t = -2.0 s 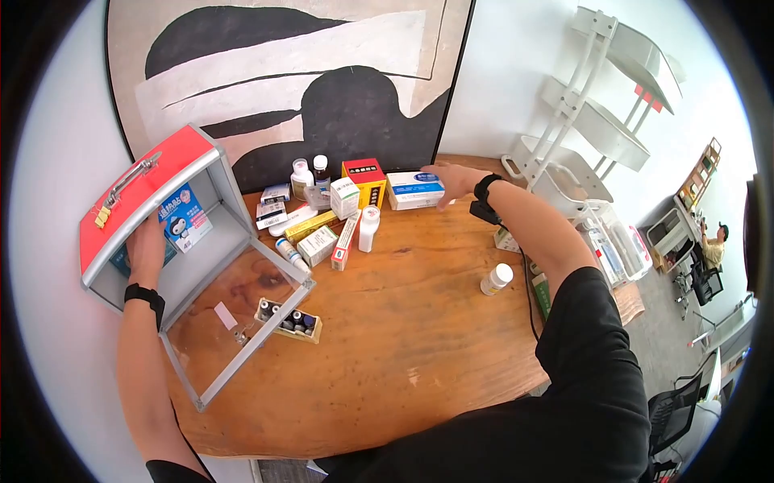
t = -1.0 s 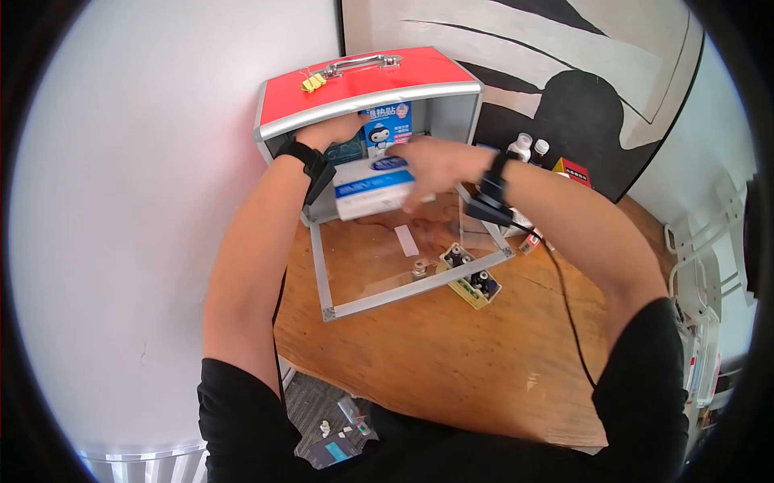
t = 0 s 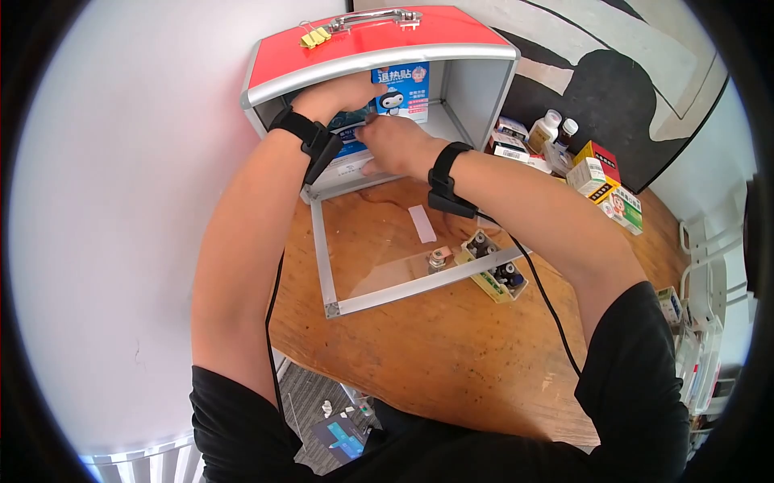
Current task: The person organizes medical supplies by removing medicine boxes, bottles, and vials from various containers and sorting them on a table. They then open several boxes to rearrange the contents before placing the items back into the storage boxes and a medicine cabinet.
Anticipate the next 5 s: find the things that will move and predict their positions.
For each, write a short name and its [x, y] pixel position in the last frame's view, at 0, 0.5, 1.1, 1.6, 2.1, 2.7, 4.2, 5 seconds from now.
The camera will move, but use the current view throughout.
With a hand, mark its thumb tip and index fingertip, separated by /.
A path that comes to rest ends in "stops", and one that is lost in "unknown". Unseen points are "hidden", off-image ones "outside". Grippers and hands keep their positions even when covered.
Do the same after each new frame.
yellow and red medicine box: [597, 167] [597, 167] [597, 167] [597, 169] [585, 176] [410, 118] [414, 132] [414, 132]
teal medicine box: [347, 120] [347, 119] [354, 118] [351, 117] [357, 109] [363, 103] [331, 104] [331, 104]
left hand: [386, 88]/[379, 71] [371, 93]/[366, 78] [363, 103]/[369, 78] [365, 102]/[366, 77] [365, 95]/[370, 76] [357, 109]/[363, 85] [456, 368]/[457, 348] [443, 120]/[429, 111]
right hand: [368, 169]/[368, 141] [374, 183]/[380, 162] [642, 274]/[645, 261] [600, 192]/[601, 147] [600, 214]/[594, 132] [429, 130]/[413, 86] [570, 453]/[579, 438] [581, 426]/[589, 419]

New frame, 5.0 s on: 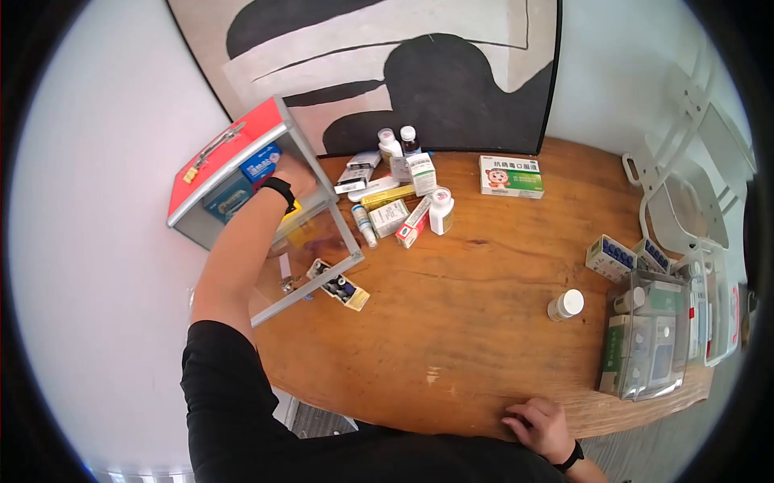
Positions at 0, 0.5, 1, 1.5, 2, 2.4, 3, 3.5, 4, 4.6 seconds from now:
white box of blue-capped vials: [611, 258] [611, 258] [611, 258] [611, 258] [604, 238] [521, 257] [523, 257] [523, 257] [523, 257] [507, 272]
white box of blue-capped vials: [653, 256] [653, 256] [653, 256] hidden hidden hidden [640, 250] [603, 233] [517, 229] [493, 249]
left hand: [311, 179]/[305, 175] [304, 185]/[301, 178] [311, 290]/[323, 261] [415, 396]/[401, 396] [417, 398]/[397, 402] [415, 398]/[396, 402] [414, 398]/[402, 399] stops
right hand: [504, 422]/[512, 413] [505, 422]/[512, 414] [509, 428]/[514, 416] [619, 257]/[624, 223] [607, 243]/[612, 225] [519, 264]/[526, 240] [643, 261]/[654, 245] [608, 237]/[615, 216] [510, 226]/[524, 215] [513, 286]/[513, 238]

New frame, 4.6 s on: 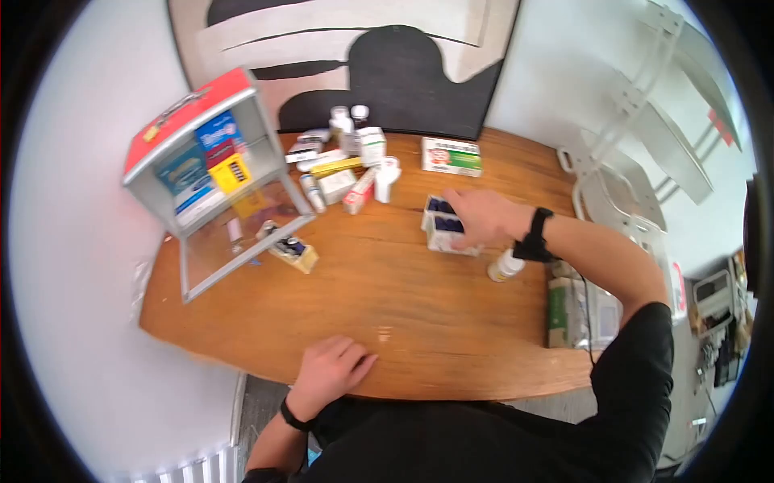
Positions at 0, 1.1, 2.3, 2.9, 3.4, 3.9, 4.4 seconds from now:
white box of blue-capped vials: [450, 234] [352, 338] [202, 190] [192, 175] [191, 177] [190, 183] [190, 183]
white box of blue-capped vials: [438, 210] [349, 313] [210, 184] [203, 173] stops
left hand: [375, 357]/[361, 358] [347, 355]/[331, 301] [206, 171]/[193, 177] [210, 194]/[184, 165] [208, 192]/[181, 167] [257, 279]/[241, 275] [268, 280]/[252, 253]
right hand: [456, 247]/[455, 205] [375, 359]/[358, 300] [354, 266]/[348, 269] [355, 263]/[348, 268] [355, 263]/[349, 267] [336, 277]/[341, 268] [311, 276]/[318, 259]

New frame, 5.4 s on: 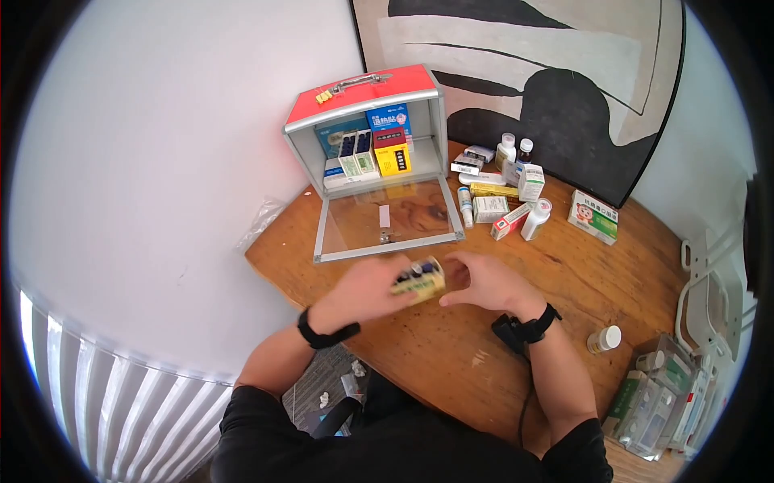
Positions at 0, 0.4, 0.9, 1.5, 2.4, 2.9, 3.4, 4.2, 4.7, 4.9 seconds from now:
white box of blue-capped vials: [364, 152] [364, 152] [364, 152] [368, 156] [370, 159] [364, 166] [358, 160] [348, 150] stops
yellow box of dark vials: [418, 280] [333, 139] [328, 170] hidden hidden hidden hidden [321, 160] stops
left hand: [415, 294]/[404, 272] [331, 150]/[320, 146] [330, 153]/[326, 155] [372, 169]/[373, 137] [366, 171]/[372, 142] [350, 172]/[364, 160] [343, 178]/[359, 162] [397, 160]/[388, 130] [392, 159]/[386, 131] [431, 167]/[439, 144]
right hand: [443, 299]/[450, 277] [451, 307]/[459, 296] stops

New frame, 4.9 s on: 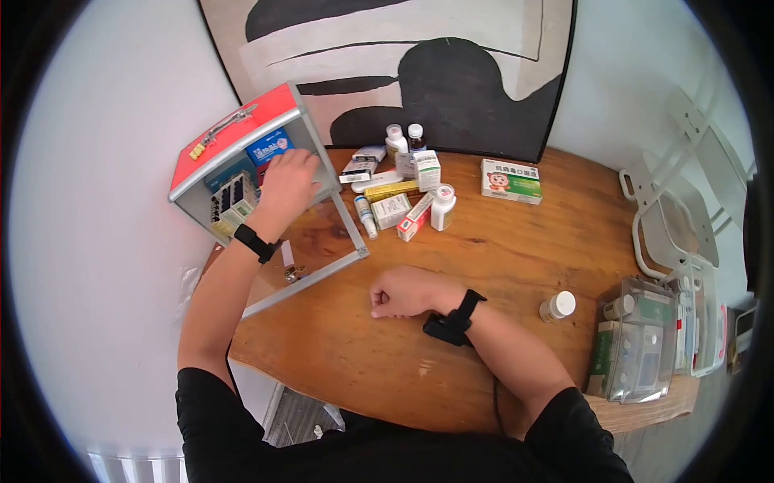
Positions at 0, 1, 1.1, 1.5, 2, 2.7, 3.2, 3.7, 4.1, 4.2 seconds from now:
round white pill bottle: [558, 305] [553, 305] [510, 263] [368, 247] [386, 263] [390, 266] stops
brown bottle with white cap: [416, 139] [416, 139] [416, 139] [416, 139] [416, 139] [377, 166] [307, 161] [312, 152] stops
left hand: [316, 188]/[317, 163] [550, 303]/[553, 292] [503, 276]/[514, 248] [372, 255]/[371, 230] [411, 149]/[414, 129] [363, 172]/[368, 149] [303, 162]/[300, 148] [315, 131]/[308, 114] [312, 138]/[308, 125] [312, 138]/[309, 125]
right hand: [375, 315]/[384, 311] [383, 322]/[386, 307] [373, 314]/[386, 303] [397, 303]/[424, 293] [382, 290]/[388, 275] [387, 293]/[387, 277] stops

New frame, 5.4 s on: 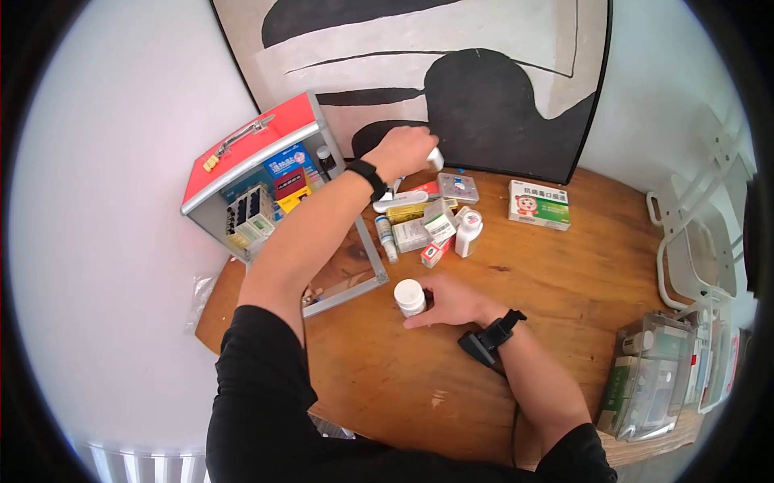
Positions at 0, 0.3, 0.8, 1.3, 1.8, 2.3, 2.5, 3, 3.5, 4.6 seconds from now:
round white pill bottle: [410, 298] [409, 297] [411, 298] [412, 298] [408, 298] [411, 299] [409, 299] [409, 299] [409, 300] [317, 198]
white bottle with yellowish label: [433, 158] [324, 199] [330, 181] [335, 179] [327, 170] stops
white bottle with red-marked cap: [468, 233] [468, 233] [468, 233] [468, 233] [468, 233] [474, 248] [444, 246] [333, 189] stops
left hand: [419, 169]/[427, 152] [319, 212]/[310, 188] [325, 181]/[322, 166] [330, 176]/[333, 159] [348, 225]/[349, 204] [490, 241]/[476, 232] [447, 239]/[442, 218] [327, 191]/[328, 174] [336, 187]/[333, 163] [319, 204]/[314, 185]

